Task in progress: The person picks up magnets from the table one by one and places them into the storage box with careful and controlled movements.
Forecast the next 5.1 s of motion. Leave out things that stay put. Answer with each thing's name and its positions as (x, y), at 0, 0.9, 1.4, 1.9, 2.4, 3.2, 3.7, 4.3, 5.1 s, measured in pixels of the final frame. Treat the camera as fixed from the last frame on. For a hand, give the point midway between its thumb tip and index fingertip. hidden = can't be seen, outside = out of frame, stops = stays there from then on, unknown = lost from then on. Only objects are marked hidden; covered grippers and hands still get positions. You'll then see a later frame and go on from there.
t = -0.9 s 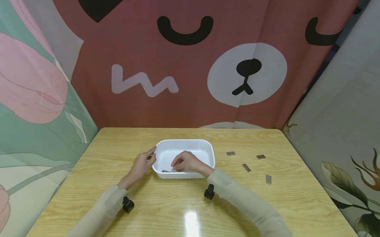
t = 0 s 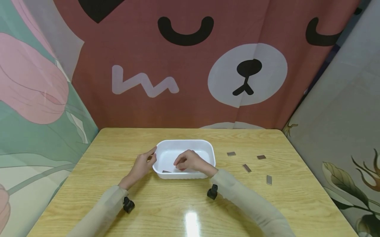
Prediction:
right hand: (177, 166) (181, 166) (183, 165) (184, 165) (186, 164) (189, 162) (191, 161) (195, 161) (200, 160)

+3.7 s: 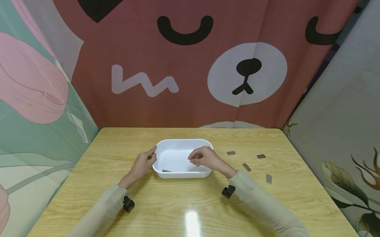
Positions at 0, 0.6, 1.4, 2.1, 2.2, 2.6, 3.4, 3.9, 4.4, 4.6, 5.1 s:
right hand: (191, 161) (195, 160) (200, 159) (204, 158) (205, 158) (209, 158) (216, 159) (220, 160) (226, 161) (228, 161) (235, 163)

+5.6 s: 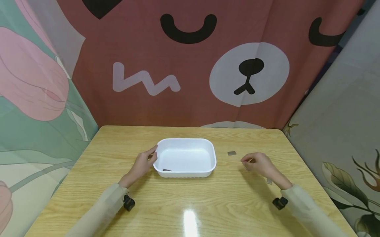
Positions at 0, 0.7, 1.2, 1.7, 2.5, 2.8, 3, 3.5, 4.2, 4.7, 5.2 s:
right hand: (244, 163) (255, 164) (254, 167) (250, 168) (247, 169) stops

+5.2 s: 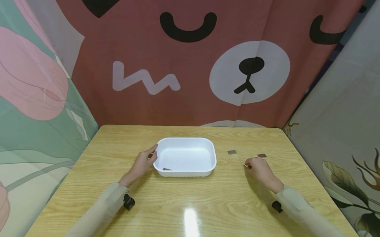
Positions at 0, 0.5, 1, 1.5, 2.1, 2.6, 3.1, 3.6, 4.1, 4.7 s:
small flat rectangular metal magnet: (246, 166) (247, 165) (248, 164) (247, 164) (246, 161) (245, 160) (243, 159) (240, 157) (237, 155) (235, 154)

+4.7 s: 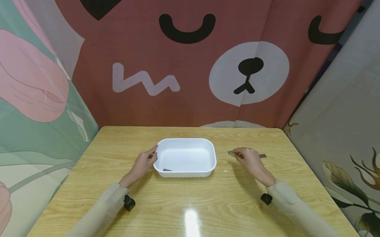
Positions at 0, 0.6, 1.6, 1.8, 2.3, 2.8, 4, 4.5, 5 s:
small flat rectangular metal magnet: (235, 154) (233, 152) (228, 150) (226, 149) (222, 148) (217, 148) (210, 151) (208, 152) (207, 153)
right hand: (235, 154) (233, 152) (229, 149) (227, 149) (222, 147) (218, 148) (210, 151) (209, 152) (207, 153)

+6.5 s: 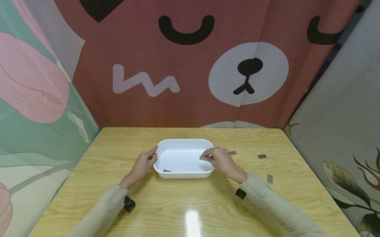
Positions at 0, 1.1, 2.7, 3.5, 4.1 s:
small flat rectangular metal magnet: (204, 158) (202, 164) hidden (201, 170) (202, 171)

